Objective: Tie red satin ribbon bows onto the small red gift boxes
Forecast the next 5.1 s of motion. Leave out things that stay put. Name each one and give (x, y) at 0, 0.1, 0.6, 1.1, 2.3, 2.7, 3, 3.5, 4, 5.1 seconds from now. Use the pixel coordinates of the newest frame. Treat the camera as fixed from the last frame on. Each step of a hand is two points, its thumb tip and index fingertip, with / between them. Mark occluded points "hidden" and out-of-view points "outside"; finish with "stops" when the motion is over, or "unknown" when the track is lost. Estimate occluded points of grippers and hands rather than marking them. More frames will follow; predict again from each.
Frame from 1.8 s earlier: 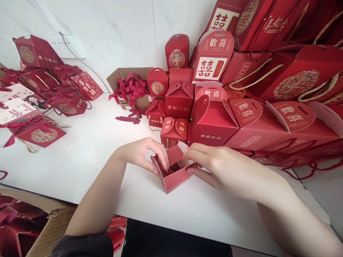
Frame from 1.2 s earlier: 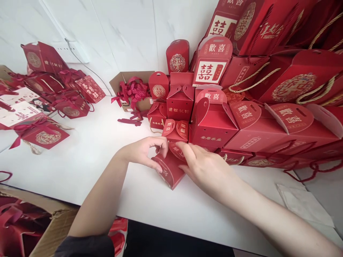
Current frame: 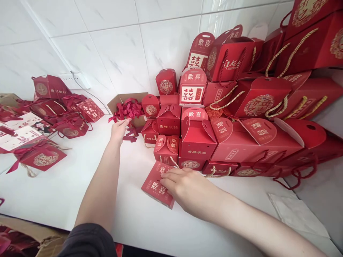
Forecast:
red satin ribbon: hidden (122, 117) (129, 118) (188, 140) hidden (206, 182) (205, 183) (204, 184) (201, 188) (186, 194)
left hand: (131, 120)/(130, 118) (127, 117)/(127, 115) (115, 136)/(118, 113) (183, 165)/(184, 153) (158, 168)/(166, 165) (166, 166)/(178, 171) (161, 168)/(169, 167) (161, 172)/(169, 170) (165, 176)/(168, 178) (154, 175)/(165, 152)
right hand: (175, 188)/(165, 188) (175, 188)/(164, 187) (168, 179)/(163, 171) (186, 145)/(184, 157) unknown

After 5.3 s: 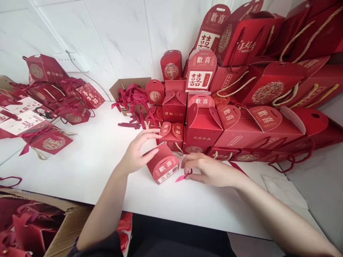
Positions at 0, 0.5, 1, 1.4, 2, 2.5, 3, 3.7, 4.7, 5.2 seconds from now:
small red gift box with rounded flaps: (163, 163) (159, 159) (158, 154) (157, 149) (150, 139) (152, 150) (153, 152) (151, 147) stops
red satin ribbon: (188, 174) (194, 200) (190, 191) (182, 180) (154, 152) (151, 149) (152, 149) (141, 149) (137, 152) (140, 152)
left hand: (157, 149)/(162, 140) (161, 168)/(162, 165) (161, 160)/(165, 165) (165, 157)/(168, 167) (147, 154)/(153, 147) (146, 152)/(148, 156) (148, 154)/(151, 155) (106, 144)/(108, 149) (84, 151)/(81, 151) (69, 156)/(61, 156)
right hand: (187, 178)/(187, 179) (174, 169)/(177, 188) (169, 161)/(173, 179) (167, 163)/(171, 181) (163, 152)/(158, 152) (155, 146)/(155, 148) (155, 147)/(154, 148) (186, 151)/(185, 159) (193, 161)/(197, 172) (227, 149)/(227, 154)

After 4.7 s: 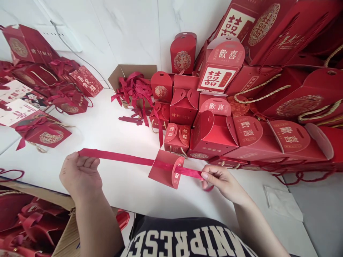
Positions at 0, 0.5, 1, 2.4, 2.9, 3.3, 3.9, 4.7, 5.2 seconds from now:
small red gift box with rounded flaps: (167, 169) (167, 169) (167, 169) (167, 169) (167, 169) (167, 169) (167, 169) (167, 169) (156, 174)
red satin ribbon: (142, 161) (146, 165) (152, 168) (178, 157) (181, 153) (182, 146) (183, 148) (163, 153) (138, 165)
left hand: (84, 157)/(80, 157) (67, 165)/(58, 165) unknown
right hand: (201, 174)/(204, 184) (241, 169)/(239, 172) (232, 148)/(233, 159) (186, 149)/(179, 153) (191, 147)/(180, 149) (193, 140)/(188, 146) (200, 137)/(197, 147) (198, 156)/(198, 140) (171, 179)/(170, 173)

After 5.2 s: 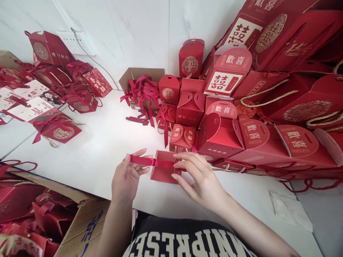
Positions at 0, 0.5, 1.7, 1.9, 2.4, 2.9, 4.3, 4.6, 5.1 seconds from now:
red satin ribbon: (145, 161) (105, 178) (184, 193) (183, 193) (183, 193) (170, 192) (167, 192) (151, 163) (141, 164)
left hand: (131, 151)/(144, 150) (143, 194)/(145, 194) (166, 167)/(174, 162) (167, 167)/(174, 161) (167, 163)/(173, 161) (155, 162)/(156, 150) (153, 163)/(153, 169) (126, 154)/(128, 160) (83, 159)/(87, 158)
right hand: (177, 176)/(176, 170) (180, 181)/(173, 169) (182, 170)/(191, 186) (186, 170)/(193, 186) (179, 165)/(183, 181) (167, 162)/(166, 167) (156, 161)/(161, 170) (179, 160)/(176, 162) (183, 176)/(182, 169)

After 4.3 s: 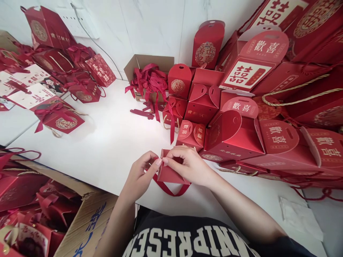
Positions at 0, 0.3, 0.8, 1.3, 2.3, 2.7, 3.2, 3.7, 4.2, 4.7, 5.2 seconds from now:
small red gift box with rounded flaps: (173, 168) (174, 167) (184, 171) (184, 171) (184, 171) (184, 171) (184, 171) (184, 171) (181, 168) (182, 168) (185, 171)
red satin ribbon: (174, 193) (157, 160) (147, 161) (149, 165) (179, 160) (181, 161) (184, 159) (193, 154) (210, 140) (212, 136) (213, 137)
left hand: (160, 160)/(159, 167) (131, 150)/(133, 156) (85, 153)/(89, 152) (46, 156)/(52, 156) (178, 148)/(168, 134) (190, 142)/(177, 134) (188, 140)/(187, 134) (187, 153)/(191, 132) (177, 165)/(193, 153) (179, 168)/(186, 152) (184, 172)/(192, 155)
right hand: (163, 160)/(169, 169) (190, 161)/(187, 162) (190, 176)/(190, 168) (223, 174)/(222, 172) (201, 135)/(205, 120) (198, 132)/(196, 118) (194, 135)/(195, 117) (200, 129)/(208, 107) unknown

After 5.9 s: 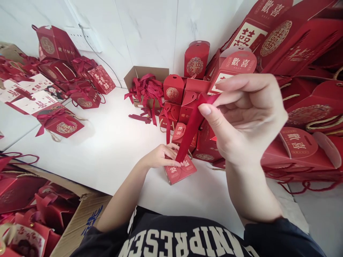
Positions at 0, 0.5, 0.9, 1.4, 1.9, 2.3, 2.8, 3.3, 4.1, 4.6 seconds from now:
red satin ribbon: (191, 128) (176, 149) (176, 150) (181, 151) (171, 175) (178, 156) (157, 170) (158, 166) (185, 175) (182, 174)
left hand: (182, 166)/(184, 166) (182, 166)/(177, 169) (181, 166)/(180, 169) (182, 166)/(175, 170) (183, 160)/(167, 164) (181, 164)/(165, 163) (179, 165)/(167, 165) (180, 165)/(182, 166) (174, 160)/(176, 161) (173, 161)/(178, 159)
right hand: (205, 101)/(219, 87) (187, 156)/(189, 163) (182, 162)/(178, 158) (193, 153)/(196, 154) (165, 191)/(164, 196) (154, 184)/(155, 186) (174, 159)/(174, 154) (194, 180)/(196, 187) (184, 159)/(176, 153) (185, 160)/(179, 159)

